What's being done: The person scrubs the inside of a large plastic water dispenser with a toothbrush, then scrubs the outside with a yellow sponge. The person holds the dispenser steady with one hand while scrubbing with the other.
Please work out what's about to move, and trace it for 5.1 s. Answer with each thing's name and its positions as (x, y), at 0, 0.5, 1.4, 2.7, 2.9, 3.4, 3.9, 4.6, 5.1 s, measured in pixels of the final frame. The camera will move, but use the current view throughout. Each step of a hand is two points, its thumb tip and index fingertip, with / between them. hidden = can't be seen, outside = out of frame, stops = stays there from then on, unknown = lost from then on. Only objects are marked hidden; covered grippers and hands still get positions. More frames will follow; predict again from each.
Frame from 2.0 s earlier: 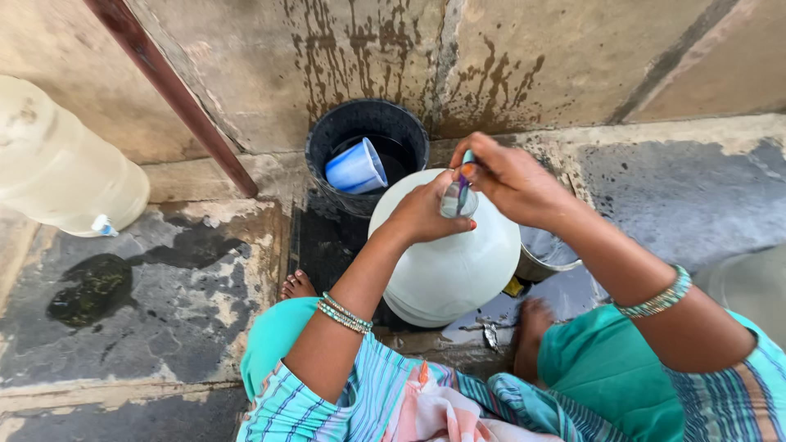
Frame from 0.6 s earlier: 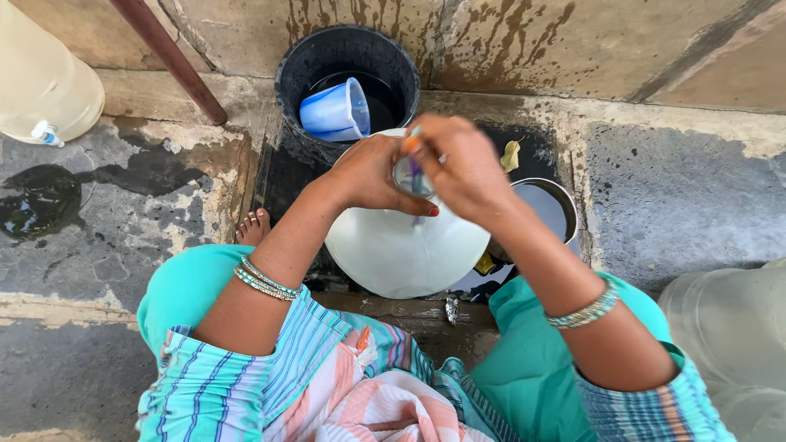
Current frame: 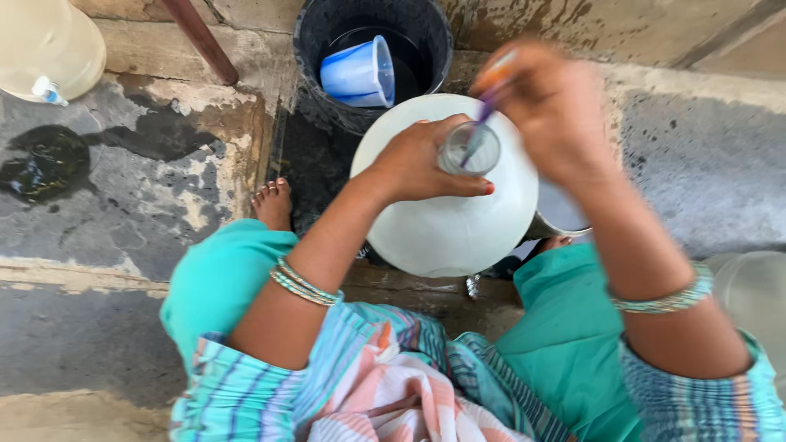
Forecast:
purple and teal toothbrush: (483, 118) (484, 133) (479, 142) (504, 131) (552, 138) (571, 135) (506, 139) (469, 168) (475, 133)
large whitish plastic water dispenser jug: (445, 188) (442, 206) (449, 193) (450, 197) (451, 197) (457, 199) (441, 199) stops
left hand: (484, 194)/(473, 137) (483, 204)/(471, 151) (487, 204)/(470, 157) (483, 200)/(480, 151) (482, 199)/(480, 155) (468, 204)/(484, 145) (438, 200)/(486, 154) (446, 201)/(470, 159) (449, 201)/(480, 146)
right hand: (489, 84)/(479, 82) (508, 108)/(494, 109) (475, 112)/(476, 119) (511, 92)/(503, 98) (607, 102)/(593, 114) (599, 85)/(590, 110) (539, 88)/(532, 96) (476, 151)/(462, 140) (497, 88)/(478, 113)

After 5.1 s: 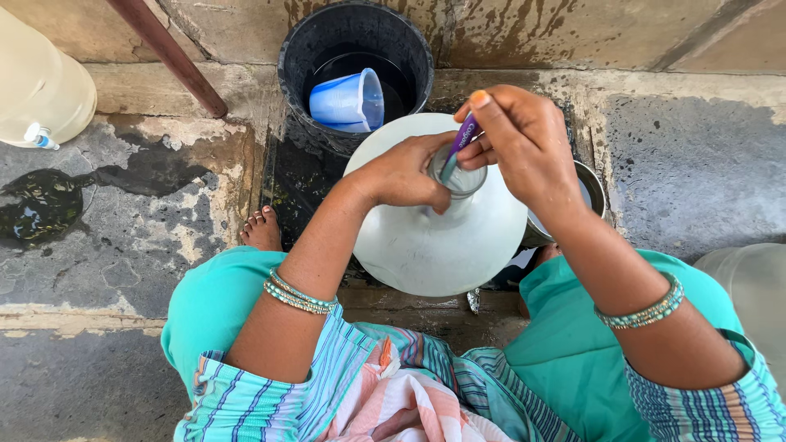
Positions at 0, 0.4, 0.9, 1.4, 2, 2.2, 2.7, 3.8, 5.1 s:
purple and teal toothbrush: (461, 141) (467, 162) (507, 162) (512, 164) (471, 167) (461, 152) (468, 157) (486, 152) (565, 144)
left hand: (440, 209)/(468, 154) (438, 221)/(463, 170) (440, 225)/(479, 176) (436, 225)/(477, 175) (445, 221)/(479, 156) (490, 201)/(464, 117) (446, 223)/(465, 146) (427, 209)/(465, 158) (420, 206)/(458, 160)
right hand: (480, 96)/(462, 121) (467, 127)/(466, 142) (537, 125)/(523, 127) (559, 140)/(539, 139) (477, 141)/(469, 146) (470, 126)/(464, 132) (468, 121)/(466, 137) (509, 115)/(498, 123) (606, 100)/(569, 107)

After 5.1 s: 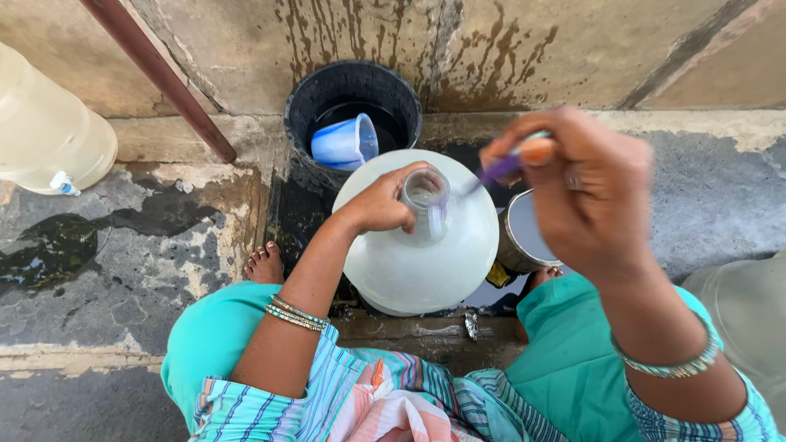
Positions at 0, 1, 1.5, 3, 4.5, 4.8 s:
purple and teal toothbrush: (496, 168) (491, 160) (483, 177) (473, 165) hidden (434, 192)
left hand: (407, 229)/(438, 187) (409, 229)/(437, 175) (413, 231)/(443, 182) (420, 230)/(444, 181) (421, 242)/(437, 209) (429, 248)/(437, 212)
right hand: (520, 135)/(496, 141) (521, 114)/(507, 129) (503, 152)/(498, 161) (484, 113)/(474, 128) (428, 190)/(423, 187) (426, 161)/(428, 171)

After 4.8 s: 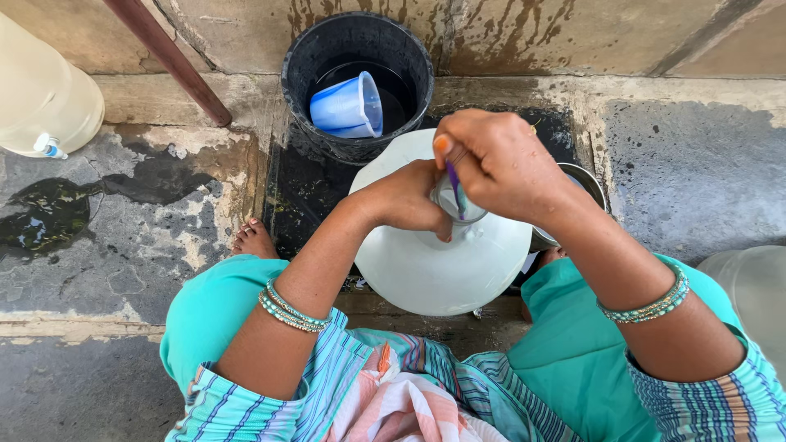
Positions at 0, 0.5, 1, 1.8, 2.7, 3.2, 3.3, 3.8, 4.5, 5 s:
purple and teal toothbrush: (453, 180) (460, 172) (461, 186) (462, 148) (492, 123) (483, 141) (484, 153) (497, 147) (450, 159) (439, 160)
large whitish plastic water dispenser jug: (440, 223) (440, 221) (443, 223) (435, 207) (422, 215) stops
left hand: (442, 240)/(450, 198) (441, 235)/(474, 186) (435, 238)/(456, 197) (473, 203)/(459, 128) (460, 199)/(464, 166) (430, 131)/(459, 160) (428, 129)/(460, 157) (432, 134)/(459, 157) (430, 136)/(455, 134) (409, 119)/(446, 126)
right hand: (444, 143)/(446, 155) (465, 134)/(461, 153) (464, 167)/(460, 170) (469, 128)/(467, 127) (516, 80)/(502, 92) (511, 111)/(500, 123) (511, 130)/(499, 136) (538, 107)/(519, 123) (452, 126)/(449, 141) (437, 127)/(435, 139)

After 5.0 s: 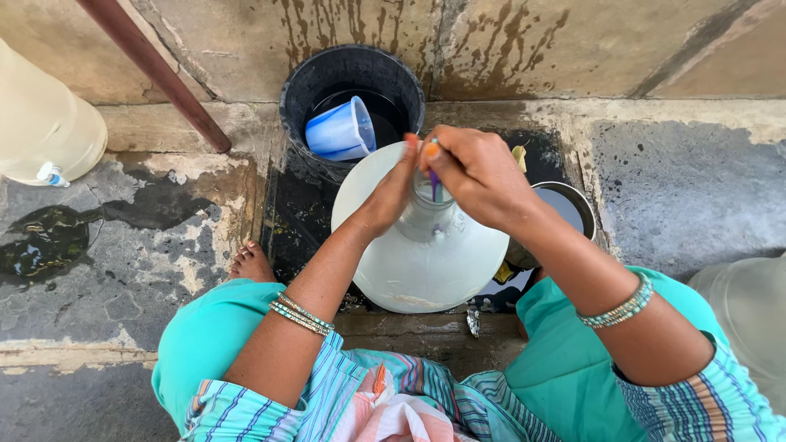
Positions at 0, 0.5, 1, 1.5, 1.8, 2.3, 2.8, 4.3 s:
purple and teal toothbrush: (435, 178) (447, 193) (456, 188) (452, 178) (440, 183) (461, 174) (480, 173) (505, 137)
large whitish plastic water dispenser jug: (420, 228) (433, 233) (431, 236) (439, 229) (421, 227) stops
left hand: (407, 141)/(441, 147) (435, 163)/(461, 168) (433, 158)/(466, 205) (476, 222)/(454, 158) (451, 228)/(459, 165) (432, 233)/(461, 172) (425, 229)/(458, 171) (417, 232)/(408, 168)
right hand: (433, 148)/(431, 159) (438, 162)/(439, 169) (454, 159)/(453, 179) (450, 151)/(448, 160) (444, 161)/(445, 165) (483, 147)/(474, 154) (506, 144)/(498, 154) (529, 83)/(517, 105)

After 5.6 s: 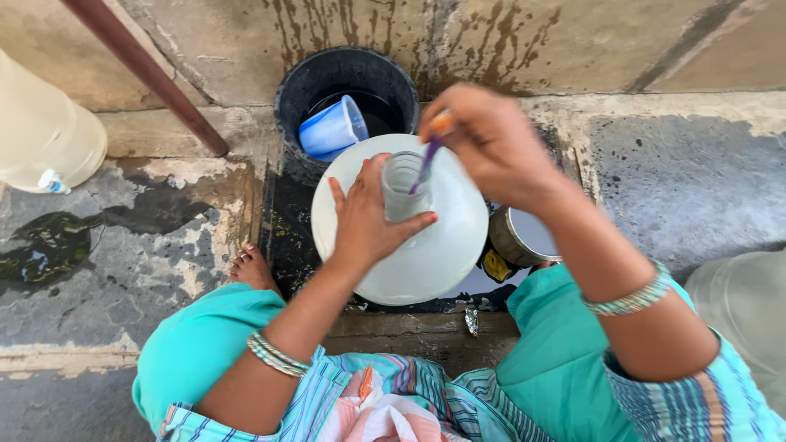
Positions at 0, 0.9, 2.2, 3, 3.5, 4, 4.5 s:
purple and teal toothbrush: (429, 158) (445, 177) (459, 158) (416, 182) (410, 188) (409, 179) (417, 171)
left hand: (437, 215)/(389, 151) (406, 228)/(427, 182) (402, 227)/(430, 185) (405, 233)/(424, 165) (407, 234)/(427, 170) stops
right hand: (440, 125)/(434, 136) (459, 124)/(448, 138) (481, 113)/(466, 128) (413, 144)/(412, 150) (407, 150)/(412, 155) (414, 141)/(416, 147) (426, 124)/(438, 149)

